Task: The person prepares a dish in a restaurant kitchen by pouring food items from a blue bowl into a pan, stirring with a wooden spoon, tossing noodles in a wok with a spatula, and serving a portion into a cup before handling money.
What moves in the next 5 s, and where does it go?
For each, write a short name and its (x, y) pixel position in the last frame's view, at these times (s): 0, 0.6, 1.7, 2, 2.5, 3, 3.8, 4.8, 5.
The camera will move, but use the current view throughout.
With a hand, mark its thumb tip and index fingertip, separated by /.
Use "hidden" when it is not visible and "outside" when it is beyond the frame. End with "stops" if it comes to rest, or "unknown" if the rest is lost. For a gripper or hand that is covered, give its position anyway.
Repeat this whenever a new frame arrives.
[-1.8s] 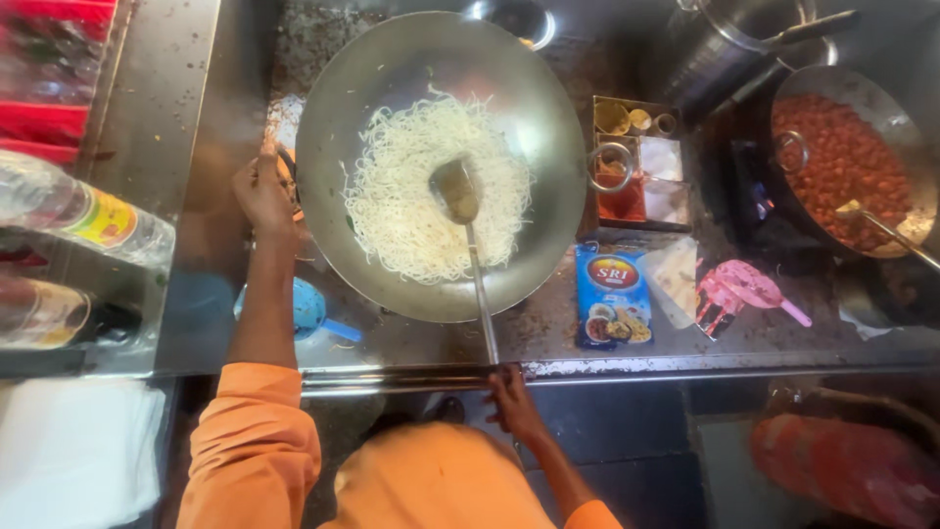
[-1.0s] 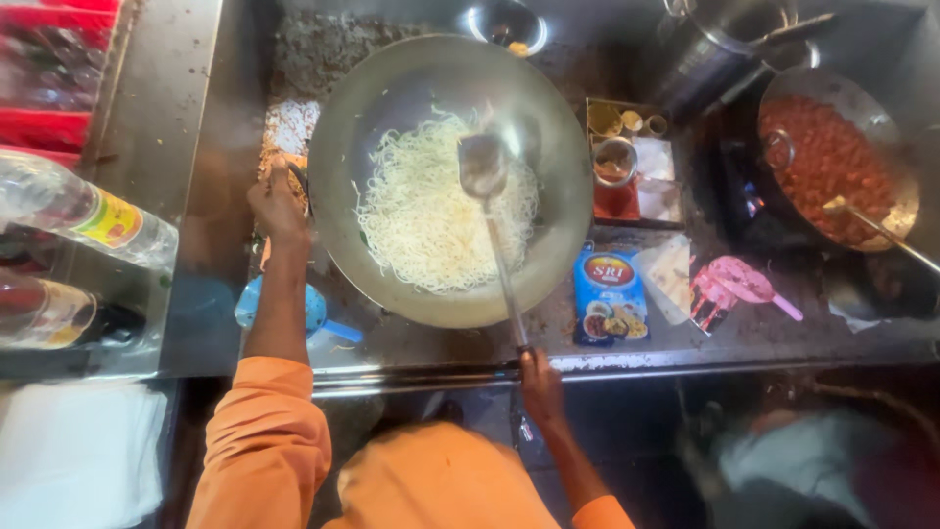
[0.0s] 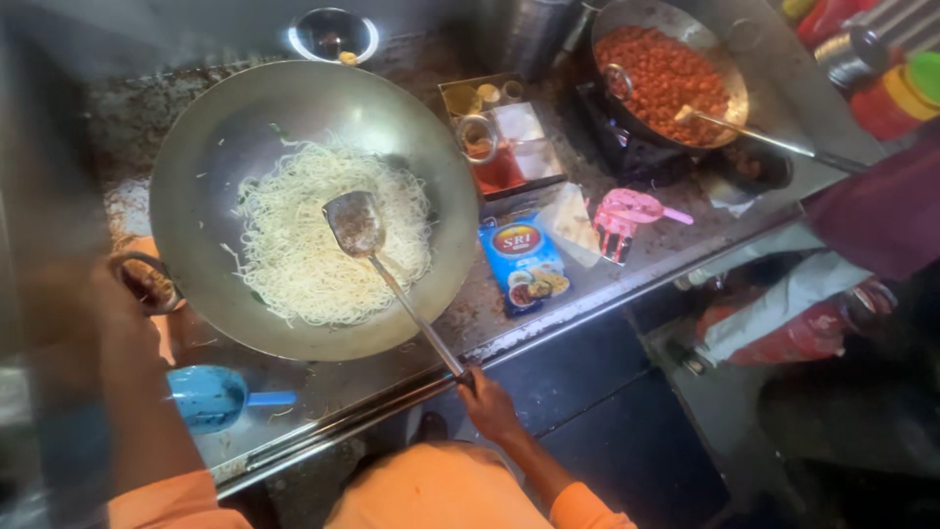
large steel wok of noodles: (314, 210) (327, 226) (340, 218) (324, 225) (324, 214) (326, 219) (325, 217) (308, 217) (309, 215)
long metal wok spatula: (404, 298) (467, 282) (446, 277) (455, 275) (413, 220) (419, 228) (424, 233) (376, 171) (363, 190)
left hand: (110, 245)/(132, 248) (118, 263)/(143, 272) (130, 257)/(162, 273) (123, 266)/(156, 280) (125, 259)/(152, 273) (119, 261)/(147, 274) (117, 256)/(145, 272) (101, 222)/(122, 242) (98, 207)/(117, 235)
right hand: (459, 386)/(466, 373) (528, 317)/(515, 288) (492, 294)/(477, 272) (531, 306)/(507, 275) (479, 301)/(465, 260) (511, 283)/(477, 252) (474, 303)/(466, 258) (442, 220)/(433, 186) (465, 250)/(449, 215)

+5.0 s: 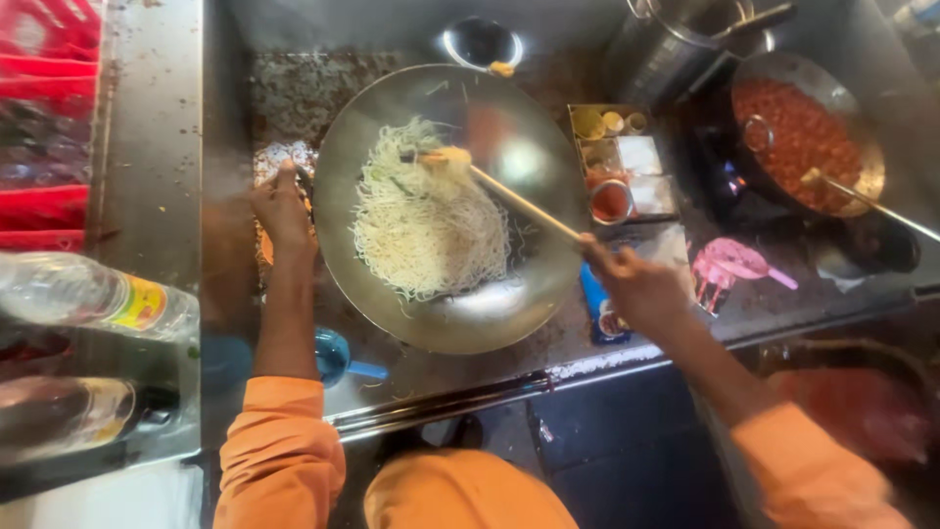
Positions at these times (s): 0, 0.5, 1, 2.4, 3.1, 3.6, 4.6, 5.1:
long metal wok spatula: (517, 200) (501, 242) (492, 255) (529, 244) (519, 248) (526, 207) (465, 171) (589, 300)
left hand: (287, 162)/(295, 190) (292, 162)/(304, 187) (292, 167)/(306, 186) (273, 163)/(283, 192) (279, 160)/(290, 187) (273, 158)/(283, 182) (269, 175)/(283, 199) (268, 164)/(276, 183)
right hand: (602, 280)/(594, 242) (541, 309)/(535, 299) (527, 315)/(519, 312) (580, 321)/(566, 309) (611, 278)/(590, 261) (584, 217)/(579, 211) (551, 216)/(537, 187) (641, 333)/(629, 325)

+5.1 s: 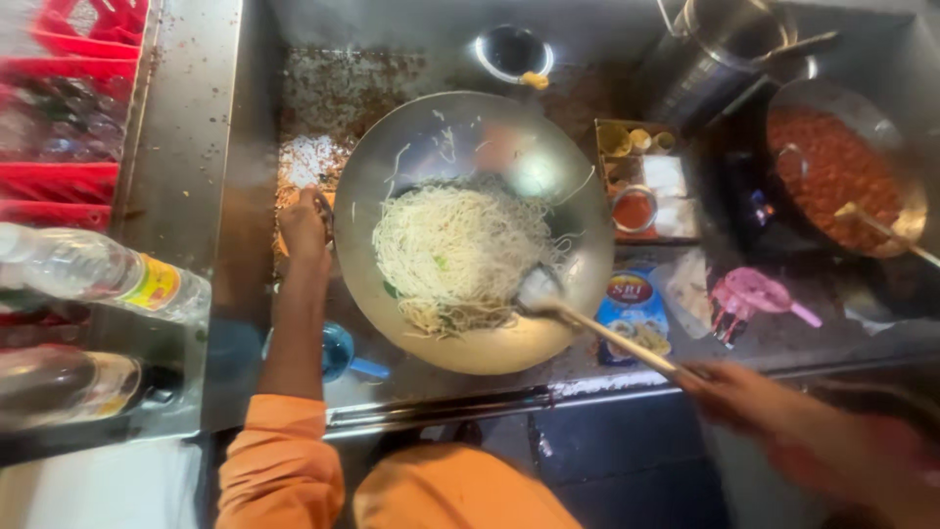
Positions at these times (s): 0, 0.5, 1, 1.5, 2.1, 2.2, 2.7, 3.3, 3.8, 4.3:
large steel wok of noodles: (473, 232) (466, 219) (460, 213) (466, 224) (468, 228) (476, 229) (461, 239) (415, 223) stops
long metal wok spatula: (609, 336) (514, 350) (561, 290) (611, 326) (499, 309) (517, 282) (614, 269) (539, 298) stops
long-handled metal stirring spoon: (896, 238) (896, 238) (896, 238) (896, 238) (896, 238) (896, 238) (896, 238) (896, 238) (896, 238) outside
left hand: (308, 187)/(315, 205) (317, 163)/(319, 189) (312, 167)/(320, 190) (318, 172)/(326, 198) (320, 186)/(329, 202) (317, 188)/(328, 203) (304, 192)/(300, 207) (634, 222)/(631, 210) (791, 198)/(793, 186) (793, 176)/(786, 151)
right hand: (662, 375)/(650, 366) (575, 398)/(569, 391) (599, 380)/(599, 345) (667, 396)/(668, 370) (541, 363)/(537, 354) (544, 350)/(543, 326) (625, 371)/(648, 332) (671, 432)/(673, 403) (884, 413)/(894, 393) outside

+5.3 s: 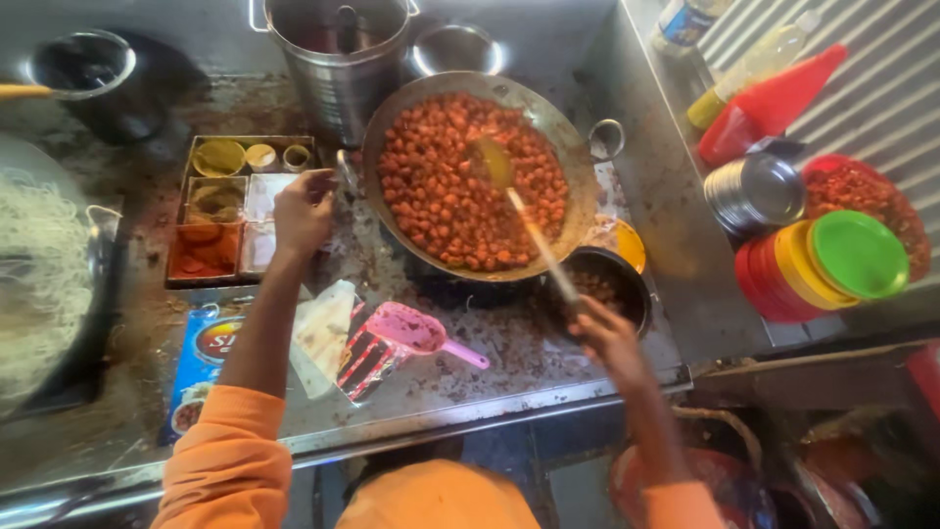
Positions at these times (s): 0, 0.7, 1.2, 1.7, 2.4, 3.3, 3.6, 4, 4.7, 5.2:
long-handled metal stirring spoon: (535, 235) (530, 136) (588, 271) (513, 234) (621, 219) (649, 298) (528, 254) (551, 239) (532, 245) (494, 225)
left hand: (330, 188)/(328, 169) (311, 213)/(313, 199) (333, 201)/(327, 183) (334, 200)/(330, 183) (331, 215)/(326, 189) (347, 206)/(343, 188) (342, 207)/(340, 188) (342, 204)/(342, 187) (329, 217)/(325, 197) (335, 218)/(331, 195)
right hand: (585, 314)/(583, 293) (594, 184)/(588, 157) (707, 388)/(681, 305) (539, 300)/(539, 269) (664, 272)/(658, 264) (763, 419)/(709, 327) (562, 322)/(559, 298) (612, 329)/(615, 306) (602, 313)/(595, 282) (559, 280)/(552, 251)

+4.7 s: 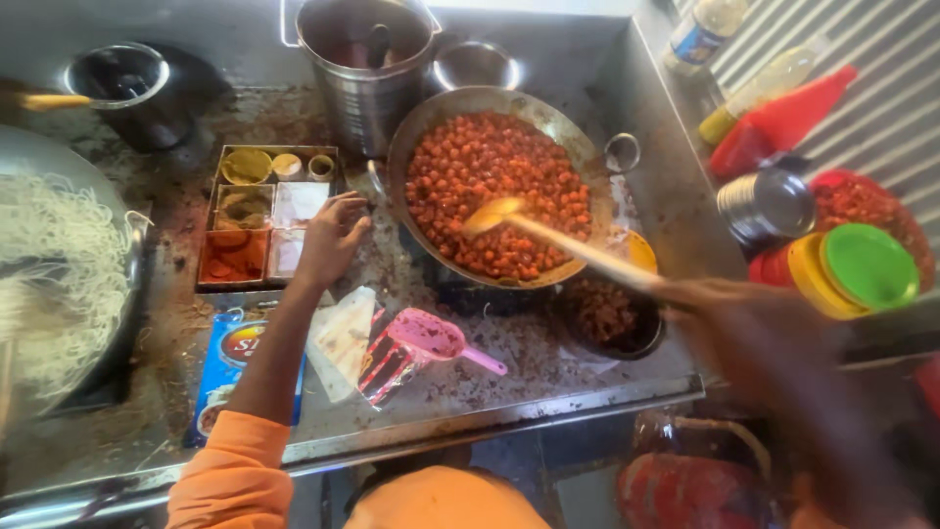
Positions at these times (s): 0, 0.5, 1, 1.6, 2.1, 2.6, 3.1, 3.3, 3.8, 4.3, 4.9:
long metal wok spatula: (6, 375) (6, 375) (6, 375) (6, 375) (6, 375) outside outside outside outside hidden hidden
long-handled metal stirring spoon: (576, 247) (535, 227) (553, 192) (514, 250) (435, 290) hidden hidden hidden hidden hidden hidden
left hand: (370, 217)/(365, 196) (376, 217)/(372, 195) (381, 222)/(373, 197) (374, 241)/(366, 218) (117, 433)/(81, 412) outside outside outside outside outside unknown
right hand: (651, 314)/(643, 283) (604, 281)/(596, 253) (602, 248)/(597, 229) (575, 331)/(572, 301) (324, 418)/(311, 405) (13, 440)/outside (71, 394)/(104, 382) (45, 406)/(64, 363) outside unknown

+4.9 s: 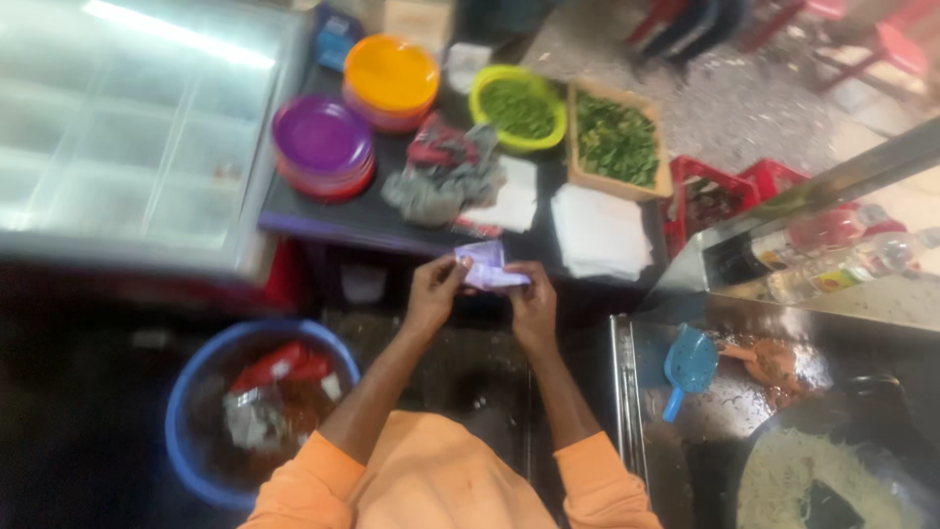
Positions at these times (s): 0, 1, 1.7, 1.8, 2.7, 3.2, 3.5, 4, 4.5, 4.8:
left hand: (464, 261)/(471, 264) outside outside outside outside outside outside outside unknown
right hand: (500, 278)/(504, 265) outside outside outside outside unknown

